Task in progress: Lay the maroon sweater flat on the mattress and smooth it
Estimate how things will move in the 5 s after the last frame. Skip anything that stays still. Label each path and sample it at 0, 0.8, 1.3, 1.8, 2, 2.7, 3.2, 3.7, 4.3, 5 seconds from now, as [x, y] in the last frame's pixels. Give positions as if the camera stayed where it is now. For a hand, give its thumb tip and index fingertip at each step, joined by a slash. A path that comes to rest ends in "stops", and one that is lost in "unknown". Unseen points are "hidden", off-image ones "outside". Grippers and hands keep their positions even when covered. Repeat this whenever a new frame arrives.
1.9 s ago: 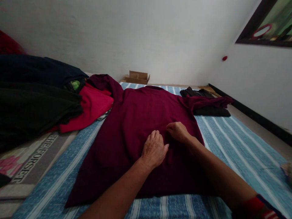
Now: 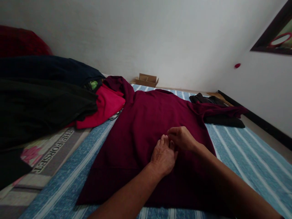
left hand: [177, 151]/[173, 142] [178, 152]/[173, 146] [178, 152]/[172, 142] [177, 152]/[172, 142] [176, 151]/[172, 142] [177, 152]/[171, 142] [177, 152]/[172, 142] [176, 151]/[172, 142] [180, 143]/[174, 132] [180, 142]/[173, 130]
right hand: [169, 135]/[169, 139] [158, 134]/[159, 136] [176, 144]/[176, 148] unknown

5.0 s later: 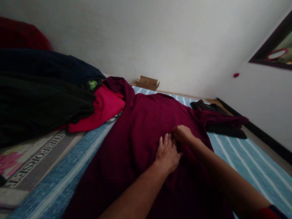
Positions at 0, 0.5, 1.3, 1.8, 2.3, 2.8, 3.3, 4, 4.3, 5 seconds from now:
right hand: [175, 133]/[174, 135] [185, 141]/[185, 144] [176, 134]/[176, 136] [175, 135]/[174, 136] [186, 153]/[188, 157] [177, 133]/[176, 136] [174, 135]/[174, 135] [190, 164]/[193, 167] unknown

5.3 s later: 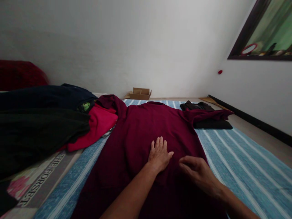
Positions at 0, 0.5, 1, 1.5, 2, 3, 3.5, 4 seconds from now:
maroon sweater: [150, 149] [150, 149] [150, 149] [150, 149] [150, 149] [160, 129] [158, 128] [157, 129]
left hand: [173, 152]/[165, 141] [171, 152]/[164, 142] [175, 132]/[168, 126] [173, 132]/[167, 126] [184, 129]/[177, 123] [201, 118]/[200, 113] [203, 114]/[202, 113] [200, 105]/[199, 107]
right hand: [179, 164]/[180, 171] [176, 146]/[180, 137] [180, 142]/[181, 136] [183, 140]/[185, 135] [183, 141]/[185, 135] [183, 140]/[183, 133] [187, 138]/[185, 131] [194, 142]/[194, 141]

